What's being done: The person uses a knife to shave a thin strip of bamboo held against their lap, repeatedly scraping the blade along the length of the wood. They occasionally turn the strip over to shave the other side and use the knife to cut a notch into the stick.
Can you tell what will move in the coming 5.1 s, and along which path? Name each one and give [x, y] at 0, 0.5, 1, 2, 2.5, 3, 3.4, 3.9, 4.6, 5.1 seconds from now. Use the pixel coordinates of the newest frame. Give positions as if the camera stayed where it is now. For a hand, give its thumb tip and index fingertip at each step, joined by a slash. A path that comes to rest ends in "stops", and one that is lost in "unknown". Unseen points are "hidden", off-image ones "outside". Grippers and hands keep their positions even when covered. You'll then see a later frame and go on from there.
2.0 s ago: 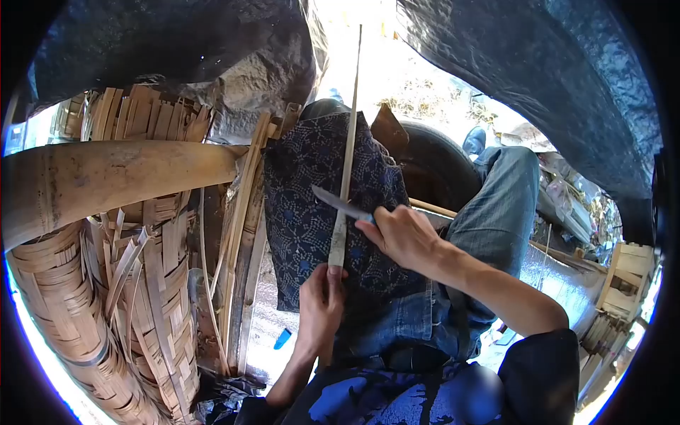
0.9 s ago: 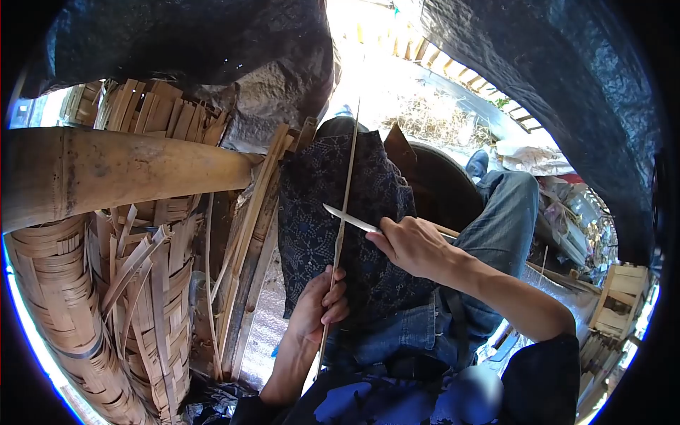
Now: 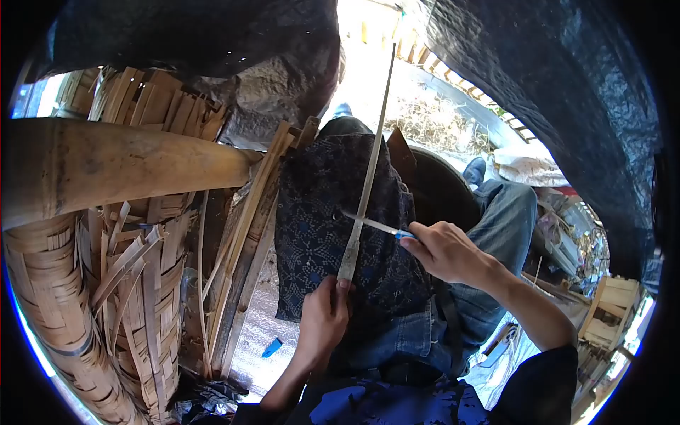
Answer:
thin bamboo strip: [361, 212] [368, 214] [373, 218] [354, 208] [369, 217] [372, 218] [371, 211] [367, 208] [367, 212] [373, 205]
knife with blue handle: [388, 228] [389, 233] [400, 185] [381, 232] [386, 236] [389, 193] [403, 112] [393, 218] [385, 171] [399, 159]
left hand: [345, 282]/[346, 290] [353, 288]/[348, 290] [354, 297]/[349, 302] [332, 283]/[350, 291] [355, 281]/[362, 287] [357, 284]/[364, 290] [352, 283]/[360, 290] [345, 279]/[359, 292] [353, 282]/[361, 295] [342, 277]/[365, 294]
right hand: [403, 243]/[422, 246] [395, 245]/[417, 256] [405, 195]/[416, 215] [392, 249]/[404, 253] [391, 246]/[417, 259] [393, 207]/[414, 218] [402, 109]/[414, 129] [403, 230]/[413, 243] [387, 189]/[405, 190] [411, 173]/[415, 195]

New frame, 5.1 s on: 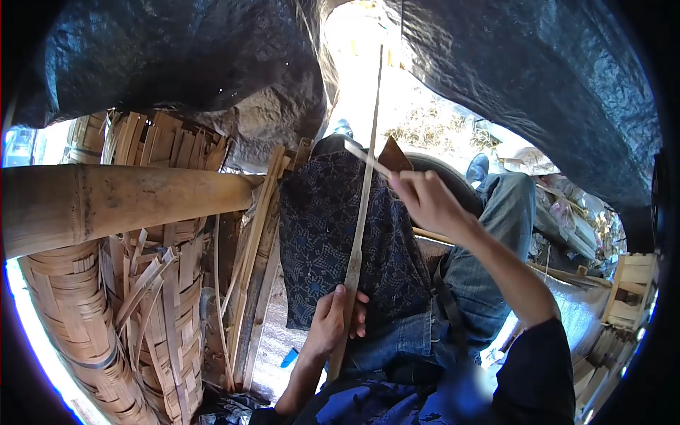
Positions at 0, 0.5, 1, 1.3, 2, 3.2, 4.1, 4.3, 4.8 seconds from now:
thin bamboo strip: [362, 215] [357, 221] [357, 214] [357, 214] [345, 216] [365, 225] [367, 227] [369, 233] [329, 218]
knife with blue handle: [381, 169] [371, 246] [405, 114] [371, 236] [360, 207] [381, 239] [371, 199] [403, 140] [364, 219]
left hand: [338, 284]/[363, 299] [345, 285]/[363, 301] [335, 282]/[356, 302] [333, 279]/[352, 305] [330, 282]/[339, 309] [354, 298]/[355, 310] [354, 299]/[355, 312] [353, 309]/[354, 322] [330, 295]/[326, 304]
right hand: [393, 180]/[402, 201] [376, 254]/[403, 258] [400, 114]/[412, 145] [380, 240]/[399, 250] [361, 214]/[389, 224] [384, 249]/[409, 255] [373, 206]/[398, 212] [405, 148]/[422, 164] [369, 228]/[393, 232]

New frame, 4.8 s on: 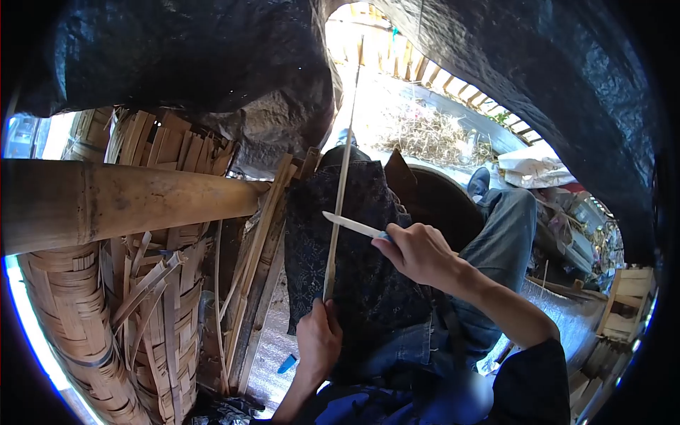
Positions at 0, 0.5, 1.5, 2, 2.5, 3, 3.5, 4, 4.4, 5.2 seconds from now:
thin bamboo strip: [336, 228] [355, 242] [358, 240] [352, 228] [350, 229] [350, 238] [348, 229] [347, 235] [349, 240] [351, 223]
knife with blue handle: [371, 232] [379, 229] [386, 196] [380, 221] [379, 227] [380, 223] [366, 203] [387, 129] [375, 226] [402, 186]
left hand: [334, 305]/[330, 313] [340, 313]/[334, 318] [345, 321]/[340, 323] [327, 293]/[348, 304] [334, 290]/[347, 296] [338, 300]/[348, 309] [336, 300]/[346, 308] [329, 308]/[341, 315] [337, 310]/[346, 319] [342, 291]/[353, 312]
right hand: [376, 241]/[399, 245] [380, 235]/[407, 255] [400, 212]/[399, 205] [384, 229]/[408, 242] [383, 233]/[411, 248] [383, 229]/[412, 244] [364, 207]/[392, 224] [388, 133]/[397, 155] [377, 231]/[405, 246] [413, 193]/[420, 219]

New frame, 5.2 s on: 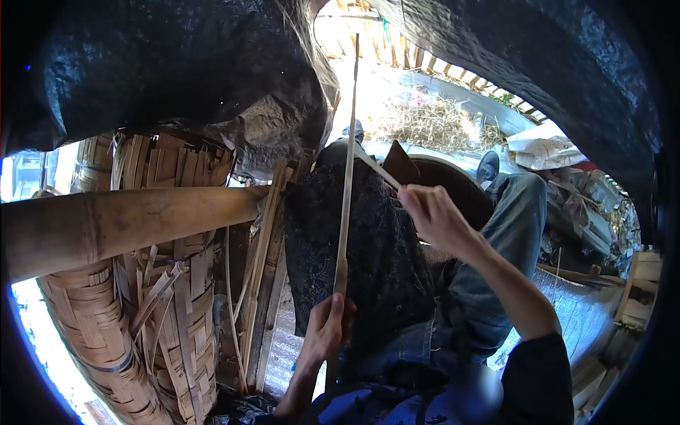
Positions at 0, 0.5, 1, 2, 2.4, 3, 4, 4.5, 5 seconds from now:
thin bamboo strip: [344, 223] [350, 228] [350, 230] [359, 242] [353, 247] [350, 261] [347, 243] [343, 245] [349, 264]
knife with blue handle: [391, 182] [370, 266] [364, 223] [379, 252] [372, 237] [372, 162] [374, 234] [362, 237] [370, 190]
left hand: [337, 291]/[351, 311] [340, 288]/[353, 310] [341, 290]/[352, 314] [336, 305]/[347, 315] [336, 307]/[343, 319] [329, 333]/[332, 346] [333, 308]/[345, 334] [328, 308]/[339, 335] [331, 326]/[341, 353]
right hand: [402, 188]/[414, 214] [374, 277]/[402, 276] [367, 232]/[392, 241] [383, 259]/[407, 262] [374, 245]/[401, 251] [375, 163]/[399, 184] [380, 240]/[405, 249] [365, 244]/[393, 251] [376, 202]/[393, 213]

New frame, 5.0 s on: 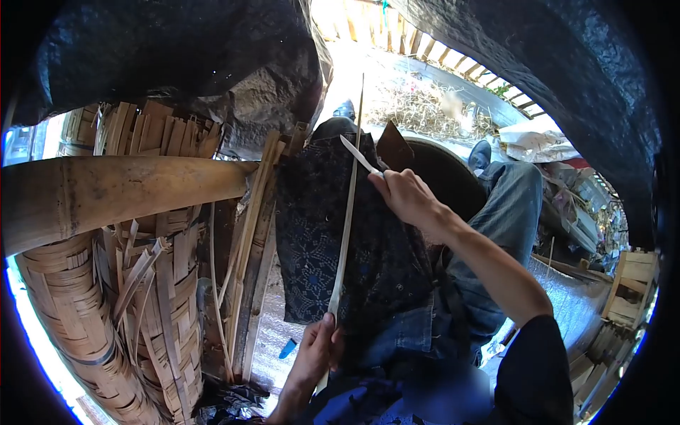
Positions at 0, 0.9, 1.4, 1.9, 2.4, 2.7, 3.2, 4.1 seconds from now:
thin bamboo strip: [345, 242] [341, 241] [346, 221] [336, 228] [334, 252] [332, 248] [350, 205] [347, 213]
knife with blue handle: [368, 166] [364, 146] [371, 211] [352, 203] [366, 150] [399, 104] [378, 190] [370, 166]
left hand: [326, 310]/[337, 339] [315, 311]/[322, 341] [333, 289]/[339, 313] [329, 296]/[333, 320] [322, 333]/[329, 357] [319, 334]/[328, 356] [337, 269]/[342, 295] [333, 284]/[342, 310]
right hand: [373, 178]/[390, 191] [369, 153]/[386, 173] [377, 220]/[398, 226] [357, 211]/[384, 220] [370, 159]/[387, 179] [397, 105]/[403, 125] [384, 197]/[405, 207] [379, 173]/[397, 193]

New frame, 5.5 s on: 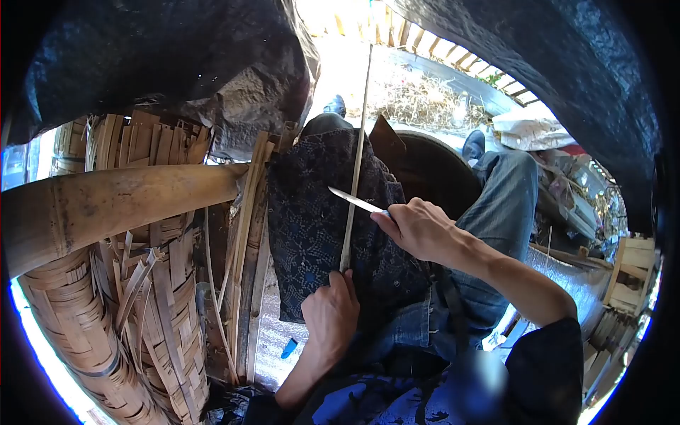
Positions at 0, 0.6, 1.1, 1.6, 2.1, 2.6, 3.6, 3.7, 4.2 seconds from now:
knife with blue handle: [373, 208] [389, 162] [364, 200] [365, 239] [365, 211] [374, 90] [360, 230] [359, 225] [372, 113]
left hand: [348, 273]/[340, 293] [357, 276]/[346, 297] [333, 270]/[347, 279] [335, 263]/[348, 270] [342, 265]/[353, 272] [339, 267]/[350, 275] stops
right hand: [377, 215]/[405, 230] [386, 162]/[398, 194] [376, 205]/[393, 220] [369, 250]/[398, 253] [366, 219]/[394, 229] [370, 93]/[383, 110] [362, 240]/[388, 241] [365, 234]/[386, 239] [374, 120]/[388, 133]

